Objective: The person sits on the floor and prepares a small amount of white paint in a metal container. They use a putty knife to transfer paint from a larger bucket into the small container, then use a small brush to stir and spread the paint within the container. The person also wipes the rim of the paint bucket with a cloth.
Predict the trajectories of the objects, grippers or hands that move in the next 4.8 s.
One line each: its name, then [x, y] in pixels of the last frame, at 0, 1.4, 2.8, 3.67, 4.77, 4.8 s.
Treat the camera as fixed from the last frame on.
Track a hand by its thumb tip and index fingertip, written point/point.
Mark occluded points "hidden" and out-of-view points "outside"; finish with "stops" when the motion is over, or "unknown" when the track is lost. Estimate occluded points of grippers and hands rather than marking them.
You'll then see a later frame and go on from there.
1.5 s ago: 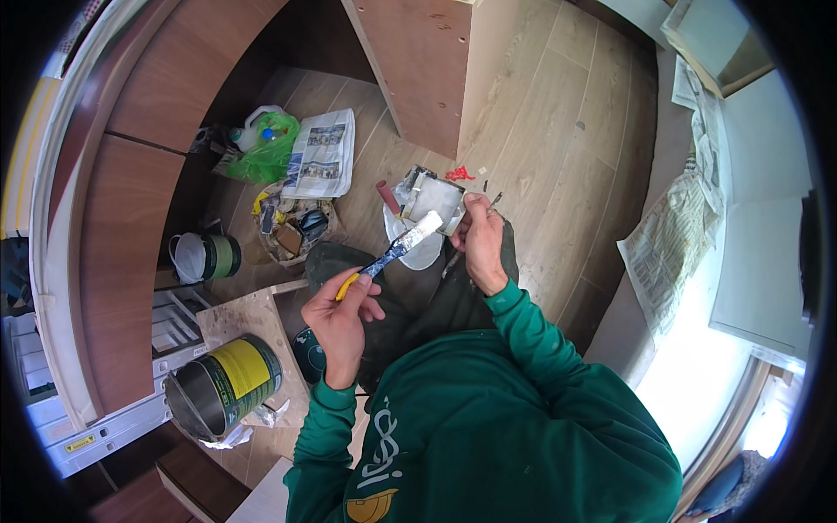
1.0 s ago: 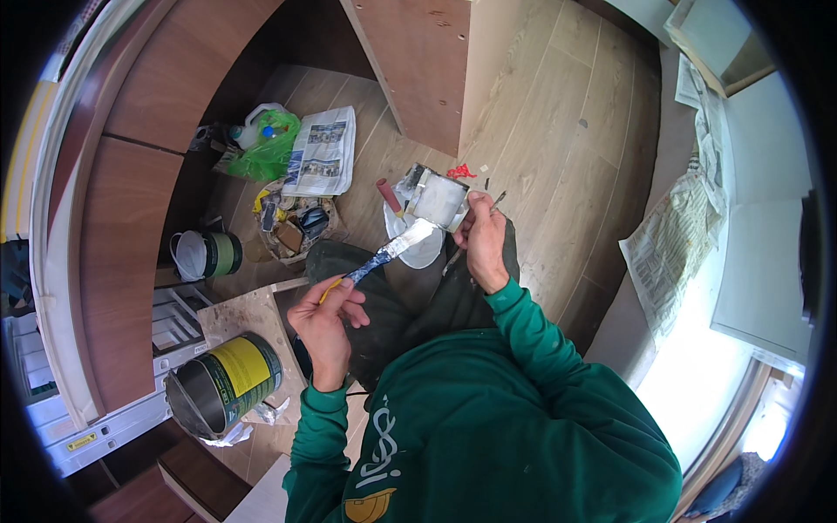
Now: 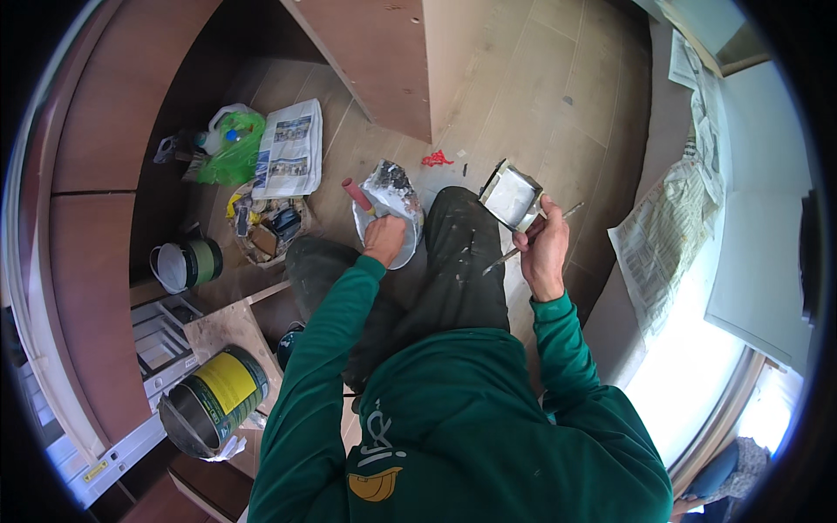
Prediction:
blue and yellow putty knife: [373, 214] [334, 280] [368, 286] [361, 267] [349, 261] [349, 256]
small square metal container: [511, 195] [425, 209] [412, 206] [415, 201] [437, 190] [439, 189]
thin paintbrush: [530, 241] [464, 224] [454, 224] [456, 225] [467, 227] [470, 227]
left hand: [395, 231]/[394, 232] [302, 315]/[300, 296] [338, 336]/[340, 314] [329, 303]/[330, 286] [324, 283]/[329, 278] [326, 278]/[329, 273]
right hand: [547, 193]/[538, 209] [453, 192]/[452, 210] [442, 188]/[439, 207] [451, 187]/[441, 202] [472, 183]/[459, 192] [474, 182]/[461, 191]

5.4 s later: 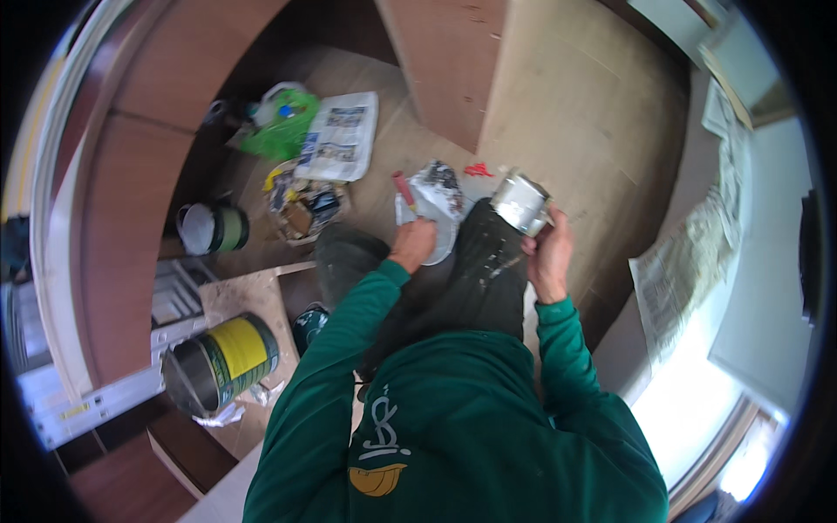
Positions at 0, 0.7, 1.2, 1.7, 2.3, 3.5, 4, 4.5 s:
blue and yellow putty knife: [412, 242] [433, 240] stops
small square metal container: [521, 204] [495, 185] [500, 186] [516, 195] [557, 209] [563, 219] stops
thin paintbrush: [513, 260] [513, 231] [520, 234] [534, 242] [565, 258] [570, 264] stops
large green and yellow metal can: [222, 363] [222, 363] [223, 358] [224, 366] [289, 266] [316, 219] [319, 211] [314, 223]
stained white cloth: [222, 417] [222, 417] [192, 372] [208, 325] [260, 221] [385, 181] [396, 179] [379, 175]
left hand: [431, 234]/[427, 234] [290, 397]/[286, 395] [216, 384]/[190, 382] [197, 389]/[183, 382] [233, 289]/[245, 243] [387, 206]/[387, 185] [399, 203]/[397, 183] [371, 204]/[376, 179]
right hand: [555, 205]/[539, 211] [530, 179]/[512, 187] [535, 182]/[517, 187] [557, 192]/[541, 201] [592, 214]/[578, 227] [595, 228]/[579, 231] stops

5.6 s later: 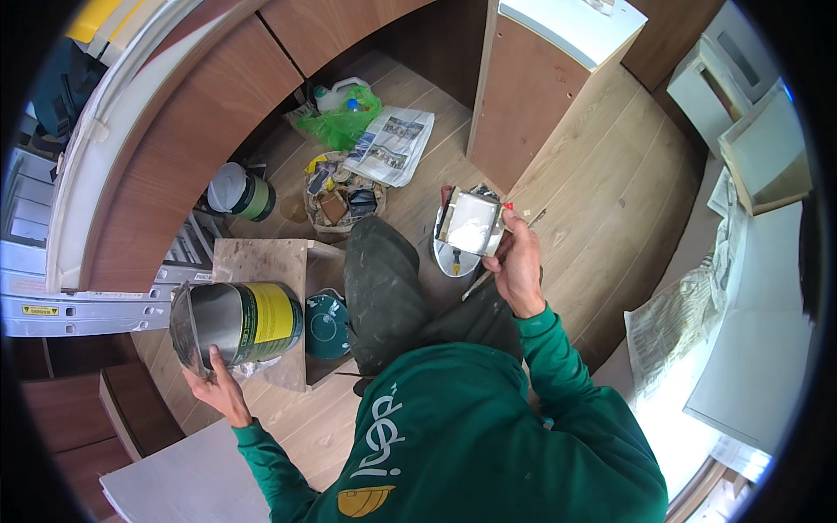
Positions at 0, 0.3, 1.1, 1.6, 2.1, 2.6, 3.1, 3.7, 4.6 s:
small square metal container: [471, 222] [456, 220] [428, 243] [410, 250] [395, 244] [408, 254] [412, 249] stops
thin paintbrush: [502, 256] [491, 250] [464, 286] [482, 280] [493, 257] [492, 253] [499, 260] [479, 268] [478, 286]
stained white cloth: [239, 292] [193, 324] [186, 354] stops
left hand: [207, 351]/[186, 344] [254, 362]/[198, 345] [387, 319]/[333, 249] [421, 285]/[384, 222] [405, 276]/[363, 220] [410, 285]/[381, 226] [415, 282]/[385, 223] stops
right hand: [511, 210]/[495, 220] [493, 205]/[478, 213] [456, 211]/[452, 225] [506, 191]/[470, 211] [501, 246]/[486, 251] [469, 247]/[464, 254] [475, 249]/[473, 253] [458, 262]/[454, 263] [459, 280]/[454, 268]

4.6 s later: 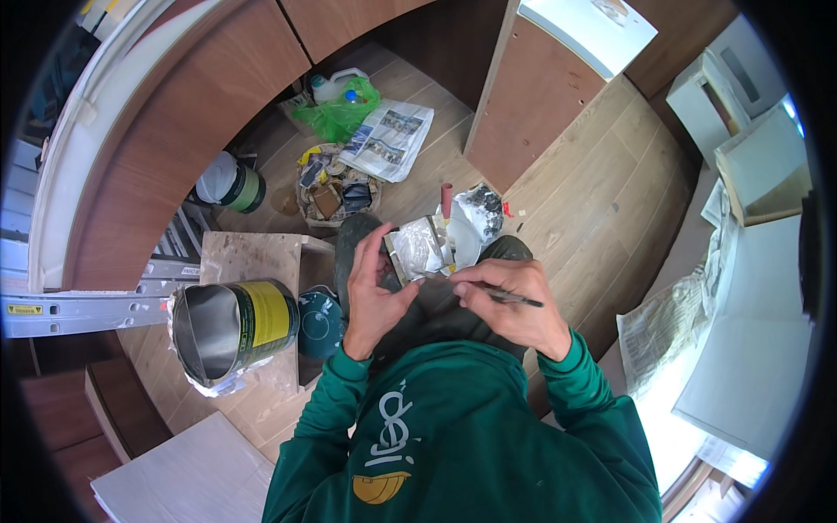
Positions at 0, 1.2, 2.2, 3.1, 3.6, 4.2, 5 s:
small square metal container: [417, 250] [412, 250] [419, 257] [419, 260] [403, 261] [373, 257] [294, 249]
thin paintbrush: [487, 290] [489, 270] [479, 270] [485, 263] [471, 268] [420, 275] [327, 240]
left hand: [416, 280]/[390, 223] [414, 281]/[388, 228] [419, 287]/[400, 230] [420, 293]/[396, 233] [411, 291]/[382, 237] [393, 286]/[354, 242] [355, 358]/[340, 348]
right hand: [468, 284]/[463, 271] [466, 264]/[459, 264] [469, 268]/[465, 274] [471, 268]/[464, 265] [455, 259]/[446, 260] [424, 268]/[417, 271] [320, 232]/[321, 229]

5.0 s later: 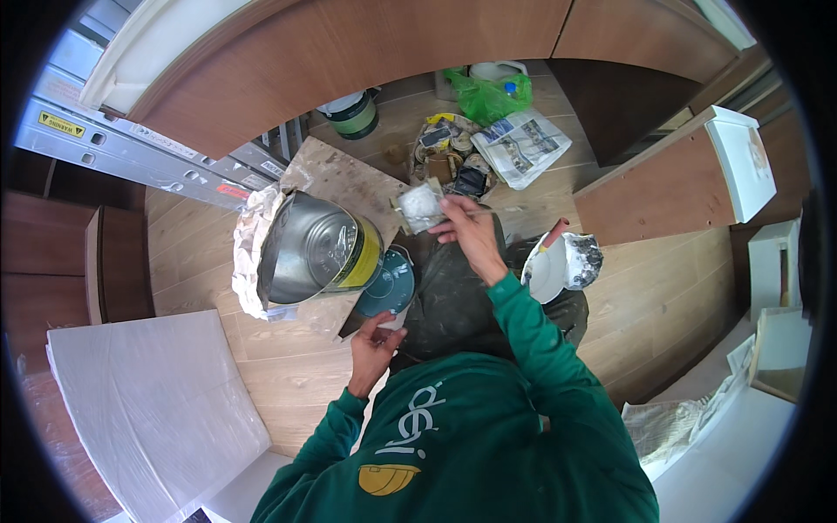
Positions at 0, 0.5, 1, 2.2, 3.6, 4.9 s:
small square metal container: [420, 207] [370, 185] [363, 188] stops
thin paintbrush: [458, 216] [411, 194] [401, 202] [392, 207] [404, 212] [404, 212]
large green and yellow metal can: [320, 251] [320, 251] [320, 251] [270, 265] [308, 259] [308, 264]
stained white cloth: [254, 251] [254, 251] [254, 251] [208, 238] hidden hidden
white paint bucket with hinged lid: [555, 267] [555, 267] [555, 267] [555, 267] [555, 267] [530, 261]
left hand: [404, 333]/[392, 315] [382, 332]/[377, 318] [266, 342]/[239, 331] [234, 286]/[202, 265] [239, 253]/[231, 243] [476, 313]/[471, 281]
right hand: [443, 201]/[438, 198] [383, 181]/[388, 181] [392, 189]/[393, 186] [405, 217]/[408, 206] [592, 293]/[593, 284] [513, 274]/[528, 255]

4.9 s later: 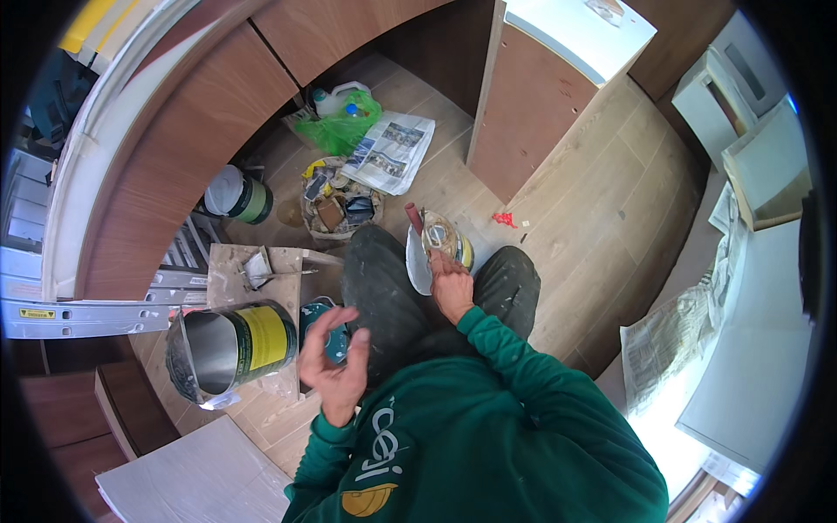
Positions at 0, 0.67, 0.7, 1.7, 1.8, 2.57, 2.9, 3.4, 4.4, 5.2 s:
white paint bucket with hinged lid: [439, 251] [453, 248] [452, 247] [443, 195] [443, 181] [437, 105] [439, 102] [421, 86] [429, 84] [429, 84]
clear plastic bottle with blue cap: [351, 111] [351, 111] [351, 111] [351, 111] [351, 111] [351, 111] [351, 111] [351, 111] hidden [368, 319]
left hand: [361, 331]/[338, 308] [391, 310]/[375, 291] [395, 309]/[379, 289] [367, 218]/[362, 214] [373, 199]/[365, 194] [391, 171]/[374, 153] [376, 137]/[370, 126] [395, 175]/[393, 162] [342, 99]/[328, 100] [399, 329]/[360, 322]
right hand: [432, 270]/[436, 247] [431, 287]/[453, 255] [429, 287]/[452, 255] [446, 209]/[457, 215] [445, 195]/[458, 205] [445, 117]/[457, 121] [442, 127]/[452, 125] [433, 106]/[441, 99] [466, 251]/[465, 247] [399, 340]/[389, 294]

